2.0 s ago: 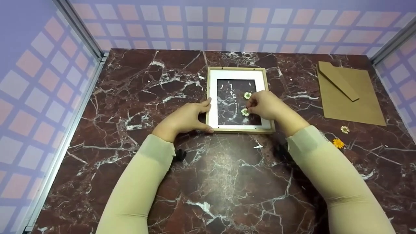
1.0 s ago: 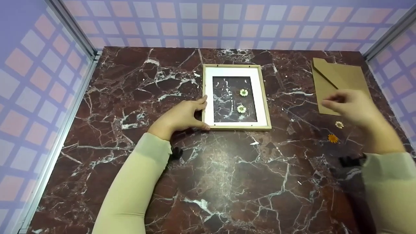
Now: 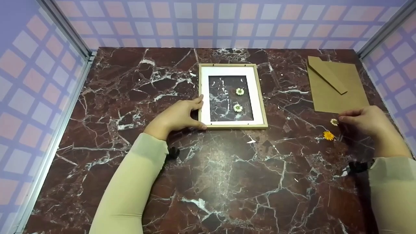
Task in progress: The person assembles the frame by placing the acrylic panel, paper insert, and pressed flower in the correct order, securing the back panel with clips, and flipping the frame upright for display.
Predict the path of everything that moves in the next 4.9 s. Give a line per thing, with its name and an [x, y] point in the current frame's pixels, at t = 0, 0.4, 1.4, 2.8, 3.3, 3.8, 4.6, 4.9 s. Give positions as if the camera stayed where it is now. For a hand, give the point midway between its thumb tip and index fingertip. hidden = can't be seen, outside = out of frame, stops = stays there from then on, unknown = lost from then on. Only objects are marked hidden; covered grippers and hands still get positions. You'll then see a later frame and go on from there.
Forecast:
small pale pressed daisy: [334, 122] [334, 121] [336, 118] [304, 100] [260, 87] [226, 83] [219, 91] [220, 92]
right hand: [336, 113] [333, 116] [336, 115] [301, 98] [260, 86] [226, 82] [219, 86] [220, 84]

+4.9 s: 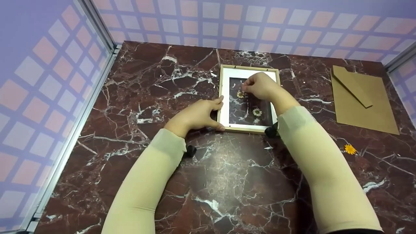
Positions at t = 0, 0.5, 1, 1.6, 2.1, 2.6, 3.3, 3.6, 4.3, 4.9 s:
orange pressed flower: [350, 149] [350, 149] [350, 149] [350, 149] [350, 149] [350, 149] [350, 149] [350, 148] [352, 140] [341, 126]
right hand: [241, 87] [251, 83] [305, 85] [367, 109] [360, 134] [353, 143] [351, 146] [352, 146] [353, 139] [341, 125]

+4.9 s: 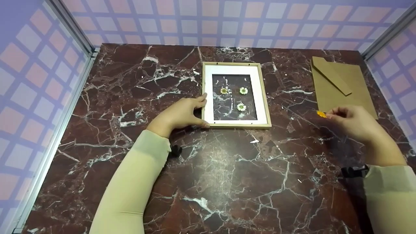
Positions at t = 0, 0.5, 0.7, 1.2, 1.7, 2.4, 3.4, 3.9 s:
orange pressed flower: [322, 114] [293, 111] [281, 110] [254, 110] [232, 109] [221, 114] stops
right hand: [323, 114] [295, 111] [284, 110] [257, 110] [236, 108] [223, 111] [239, 102] [283, 91]

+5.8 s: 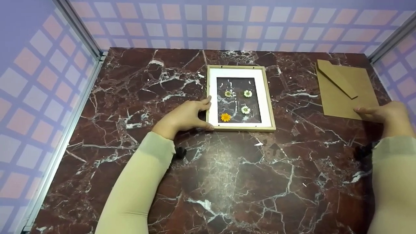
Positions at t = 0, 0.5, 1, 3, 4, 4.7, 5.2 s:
brown back panel with stand: [348, 92] [348, 92] [349, 92] hidden [299, 83] [265, 88] [250, 90]

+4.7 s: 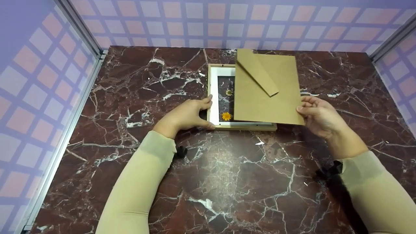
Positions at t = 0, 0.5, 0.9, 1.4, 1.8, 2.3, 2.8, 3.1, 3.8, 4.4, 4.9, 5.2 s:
brown back panel with stand: [268, 87] [253, 88] [248, 89] [245, 90] [243, 91] [243, 90] [241, 92] stops
right hand: [294, 102] [279, 102] [274, 102] [271, 102] [269, 103] [269, 101] [267, 102] stops

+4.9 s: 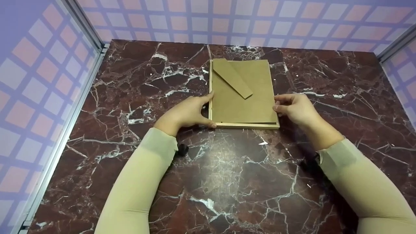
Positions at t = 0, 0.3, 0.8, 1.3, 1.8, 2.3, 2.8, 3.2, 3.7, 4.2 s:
right hand: [270, 100] [268, 101] [268, 102] [262, 75] [259, 64] [258, 66] [258, 67] [259, 65] [262, 74] [262, 79]

